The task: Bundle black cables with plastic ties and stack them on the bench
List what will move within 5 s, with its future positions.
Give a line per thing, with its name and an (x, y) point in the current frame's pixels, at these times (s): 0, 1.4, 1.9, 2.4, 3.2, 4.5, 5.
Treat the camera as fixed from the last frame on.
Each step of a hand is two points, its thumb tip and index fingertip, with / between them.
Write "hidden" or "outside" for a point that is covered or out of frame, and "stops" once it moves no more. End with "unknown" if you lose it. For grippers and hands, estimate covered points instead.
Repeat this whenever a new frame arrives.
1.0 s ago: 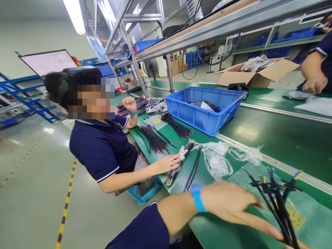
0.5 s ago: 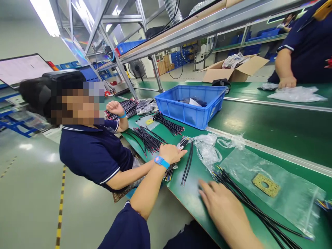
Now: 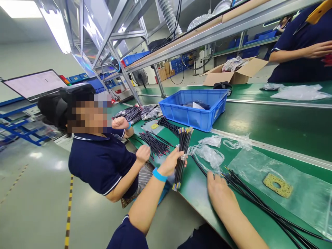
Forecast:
tied bundle of black cables: (182, 158) (212, 194) (216, 195) (218, 191) (215, 193) (215, 191) (215, 189)
pair of black cables: (202, 169) hidden hidden (243, 227) (233, 217) hidden hidden
left hand: (185, 150)/(185, 153) (208, 186)/(208, 179) (208, 187)/(209, 183) (208, 183)/(209, 184) (211, 187)/(211, 183) (211, 192)/(207, 178) (211, 189)/(206, 187)

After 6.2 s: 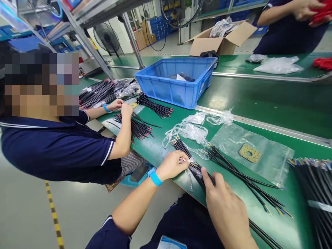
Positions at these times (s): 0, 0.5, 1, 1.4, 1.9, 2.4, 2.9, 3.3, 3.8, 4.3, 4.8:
tied bundle of black cables: (193, 165) (193, 164) (194, 166) (192, 163) (193, 165) (193, 168) (193, 166) (192, 167) (196, 171) (193, 172) (190, 177)
pair of black cables: (252, 225) (247, 226) (244, 223) (238, 217) (244, 221) (245, 222) (242, 220) (237, 215) (237, 180) (247, 182) (239, 148)
left hand: (187, 163)/(189, 164) (189, 162)/(189, 165) (189, 162)/(189, 165) (189, 162)/(187, 163) (185, 166)/(187, 166) (182, 165)/(188, 164) (190, 165)/(188, 166) (189, 165)/(188, 167) (191, 168)/(188, 166) (187, 164)/(186, 168) (187, 170)/(188, 164)
right hand: (216, 188)/(204, 169) (208, 191)/(197, 174) (205, 189)/(195, 173) (201, 181)/(193, 167) (205, 182)/(196, 169) (201, 176)/(195, 168) (205, 181)/(195, 169) (201, 179)/(194, 167) (232, 178)/(224, 162) (242, 183)/(237, 182) (230, 142)/(231, 147)

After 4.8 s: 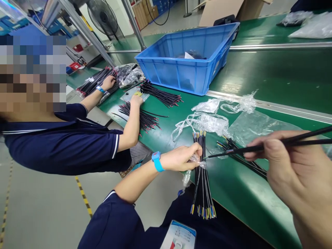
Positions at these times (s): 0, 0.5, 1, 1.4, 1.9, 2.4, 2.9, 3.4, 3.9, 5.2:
pair of black cables: (272, 145) (210, 126) (203, 130) (198, 135) (206, 134) (201, 136) (199, 141) (207, 138) (205, 137) (197, 137)
left hand: (198, 165)/(199, 159) (199, 166)/(195, 158) (197, 163)/(197, 165) (198, 165)/(197, 163) (198, 166)/(199, 165) (199, 165)/(197, 168) (200, 167)/(191, 158) (195, 164)/(194, 159) (192, 163)/(195, 164) (192, 164)/(197, 164)
right hand: (261, 138)/(258, 143) (201, 135)/(204, 138) (195, 136)/(199, 139) (191, 139)/(199, 143) (199, 137)/(200, 140) (197, 140)/(197, 141) (194, 144)/(200, 146) (200, 138)/(202, 140) (199, 139)/(201, 141) (194, 141)/(197, 144)

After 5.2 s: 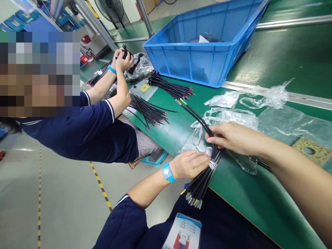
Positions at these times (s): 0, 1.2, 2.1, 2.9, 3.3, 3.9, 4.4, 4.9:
tied bundle of black cables: (209, 170) (209, 172) (208, 174) (208, 181) (217, 186) stops
pair of black cables: (211, 135) (217, 134) (224, 131) (247, 137) (236, 145) (228, 146) (234, 149) (238, 147)
left hand: (204, 163)/(209, 163) (204, 160)/(208, 159) (204, 162)/(209, 163) (215, 165)/(212, 168) (243, 143)/(248, 156) (213, 173)/(217, 172) stops
right hand: (207, 139)/(211, 143) (210, 140)/(210, 138) (211, 143)/(214, 143) (219, 153)/(225, 155) (219, 160)/(226, 167) (216, 156)/(222, 161) (216, 163)/(217, 161) (224, 154)/(230, 160)

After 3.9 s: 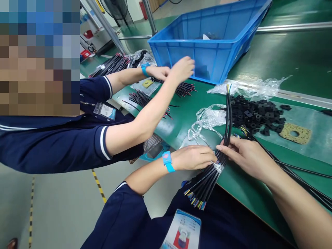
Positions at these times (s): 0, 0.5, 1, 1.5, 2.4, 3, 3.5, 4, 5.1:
pair of black cables: (227, 137) (233, 139) (237, 137) (234, 139) (228, 146) (227, 144) (226, 144) (227, 144) (225, 146)
left hand: (213, 163)/(215, 162) (214, 163)/(215, 162) (213, 164)/(216, 164) (201, 186)/(212, 192) (208, 173)/(220, 195) (215, 176)/(217, 194) (212, 174)/(217, 199) (213, 175)/(217, 197) (198, 170)/(223, 199)
right hand: (216, 145)/(221, 152) (216, 151)/(217, 152) (223, 144)/(229, 151) (221, 147)/(222, 143) (222, 167)/(225, 166) (220, 171)/(220, 177) (223, 183)/(217, 179) (219, 180)/(217, 176) (218, 127)/(230, 138)

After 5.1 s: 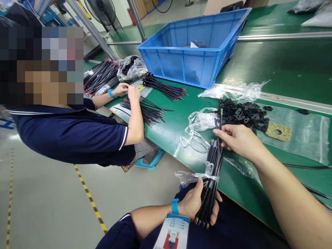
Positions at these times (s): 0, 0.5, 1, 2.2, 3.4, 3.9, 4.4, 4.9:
tied bundle of black cables: (211, 181) (209, 183) (208, 186) (181, 137) (177, 123) stops
bunch of black cables with grommets: (296, 169) (296, 169) (296, 169) (296, 169) (279, 159) (268, 169) (296, 163) (329, 164)
pair of black cables: (218, 149) (214, 158) (209, 179) hidden hidden hidden hidden hidden
left hand: (195, 173)/(220, 201) (192, 174)/(217, 203) (192, 176)/(218, 204) (195, 172)/(187, 161) (253, 185)/(247, 177) (240, 179)/(230, 169) outside/(313, 147) outside
right hand: (210, 131)/(222, 140) (208, 143)/(215, 149) (200, 168)/(212, 174) (246, 201)/(256, 218) (273, 159)/(262, 153) (253, 163)/(255, 165) (293, 157)/(258, 149) (312, 167)/(272, 160)

